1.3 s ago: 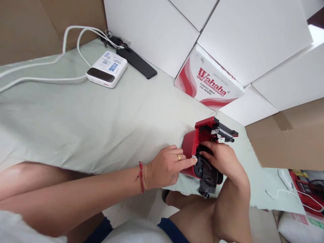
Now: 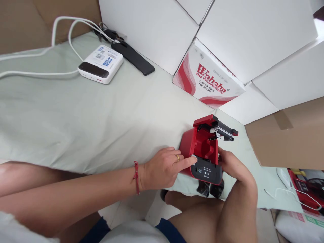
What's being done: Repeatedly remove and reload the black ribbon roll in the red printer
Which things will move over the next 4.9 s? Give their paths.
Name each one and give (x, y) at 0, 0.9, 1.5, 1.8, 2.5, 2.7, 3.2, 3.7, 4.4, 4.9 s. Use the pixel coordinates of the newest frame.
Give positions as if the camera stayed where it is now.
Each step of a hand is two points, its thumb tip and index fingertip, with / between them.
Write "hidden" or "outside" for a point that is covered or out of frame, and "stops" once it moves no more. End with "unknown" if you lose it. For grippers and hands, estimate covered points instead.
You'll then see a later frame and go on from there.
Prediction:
black ribbon roll: (204, 189) (205, 153) (207, 152) (209, 159) (204, 161) (203, 159) (213, 174) (211, 170) stops
left hand: (176, 164)/(194, 160) (183, 171)/(199, 165) (182, 172)/(201, 160) (184, 178)/(205, 166) (187, 184)/(204, 181) (189, 185)/(204, 182) (190, 184)/(208, 182) (182, 159)/(208, 147) (182, 160)/(195, 159) (180, 157)/(193, 162)
right hand: (211, 161)/(204, 153) (208, 154)/(203, 149) (207, 153)/(200, 145) (203, 153)/(196, 147) (230, 140)/(228, 130) (219, 136)/(227, 117) (219, 160)/(208, 154) (217, 158)/(207, 154) (215, 177)/(199, 169) (211, 155)/(201, 150)

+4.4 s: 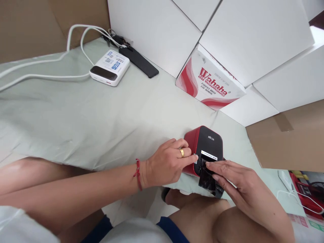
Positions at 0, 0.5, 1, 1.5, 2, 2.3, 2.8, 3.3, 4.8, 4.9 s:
black ribbon roll: (219, 192) (219, 192) (219, 192) (219, 192) (224, 161) (247, 186) (209, 152) (204, 155) (212, 159) (211, 161)
black ribbon roll: (207, 175) (207, 175) (205, 153) (225, 163) hidden hidden hidden hidden (208, 163) (208, 163)
left hand: (185, 159)/(198, 159) (184, 156)/(195, 161) (180, 161)/(197, 158) (179, 161)/(197, 158) (179, 161)/(196, 159) (178, 161)/(196, 158) (177, 165)/(197, 158) (177, 173)/(197, 165) (201, 178)/(212, 177) (197, 176)/(209, 176)
right hand: (217, 175)/(202, 167) (213, 154)/(203, 149) (204, 149)/(201, 144) (217, 151)/(215, 147) (224, 165)/(219, 159) (252, 193)/(240, 182) (207, 151)/(203, 141) (205, 151)/(196, 144) (230, 139)/(224, 131) (230, 144)/(223, 136)

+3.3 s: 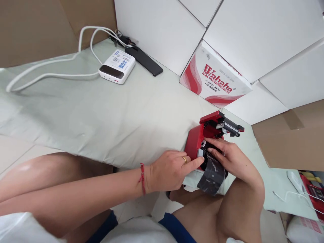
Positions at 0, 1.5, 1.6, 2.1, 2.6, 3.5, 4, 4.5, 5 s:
black ribbon roll: (208, 149) (217, 154) (216, 155) (218, 170) stops
left hand: (182, 168)/(202, 160) (206, 172)/(217, 172) (201, 171)/(214, 171) (200, 174)/(216, 175) (192, 154)/(210, 147) (191, 145)/(187, 122) (190, 143)/(190, 125) (191, 144)/(190, 125) (192, 143)/(193, 129)
right hand: (209, 147)/(200, 140) (235, 134)/(229, 126) (235, 139)/(228, 131) (225, 158)/(220, 165) (225, 161)/(216, 162) (223, 163)/(211, 160) (233, 151)/(221, 146) (229, 147)/(218, 145) (233, 146)/(222, 139)

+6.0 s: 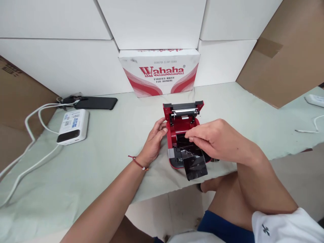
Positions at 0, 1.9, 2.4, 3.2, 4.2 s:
black ribbon roll: (184, 140) (217, 125) stops
black ribbon roll: hidden (232, 141) (186, 137) (185, 150) (185, 150)
left hand: (167, 127)/(167, 118) (170, 129)/(171, 121) (171, 129)/(171, 121) (170, 130)/(170, 121) (167, 133)/(171, 132)
right hand: (192, 135)/(186, 140) (215, 139)/(209, 132) (184, 137)/(179, 133) (195, 109)/(187, 113) (199, 142)/(214, 151)

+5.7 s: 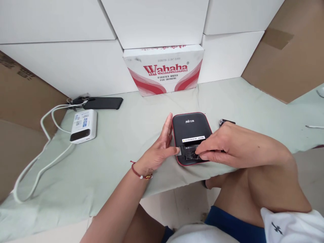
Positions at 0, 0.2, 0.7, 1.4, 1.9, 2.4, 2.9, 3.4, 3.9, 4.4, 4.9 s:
red printer with black hinged lid: (192, 137) (191, 134) (194, 132) (195, 135) (195, 134) (195, 134) (195, 134) (192, 135) (189, 129) (188, 136) (188, 136)
black ribbon roll: (226, 124) (226, 124) (226, 124) (226, 124) (239, 132) (257, 144) (196, 135) (202, 138) (207, 148) (181, 143) (184, 143)
black ribbon roll: (191, 152) (191, 152) (196, 134) (230, 107) (226, 125) hidden hidden hidden hidden hidden hidden
left hand: (184, 149)/(172, 113) (184, 148)/(169, 112) (182, 146)/(177, 109) (188, 146)/(177, 125) (184, 147)/(179, 129) (184, 147)/(179, 130) (185, 146)/(180, 131) (184, 146)/(179, 132) (194, 166)/(201, 154) (200, 173)/(205, 172) (204, 174)/(208, 174)

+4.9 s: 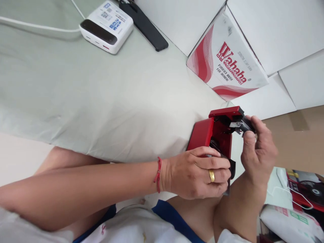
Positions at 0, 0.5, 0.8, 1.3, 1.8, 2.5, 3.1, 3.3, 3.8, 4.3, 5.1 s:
black ribbon roll: (216, 146) (235, 176) (235, 176) (235, 176) (235, 176) (221, 149) (252, 152) (240, 157) (226, 183) stops
black ribbon roll: hidden hidden hidden hidden hidden hidden hidden hidden hidden (267, 194) (218, 145)
left hand: (223, 187)/(223, 189) (218, 169)/(239, 165) (212, 151)/(223, 150) (209, 152)/(219, 117) (212, 154)/(220, 118) (212, 151)/(212, 121) (211, 152)/(211, 122) stops
right hand: (236, 135)/(238, 119) (233, 160)/(223, 151) (231, 156)/(224, 152) (232, 171)/(221, 164) (230, 151)/(222, 146) (218, 142)/(212, 135) (251, 159)/(249, 149) (242, 157)/(240, 153) (225, 150)/(221, 142) (265, 188)/(252, 181) (222, 149)/(215, 140)

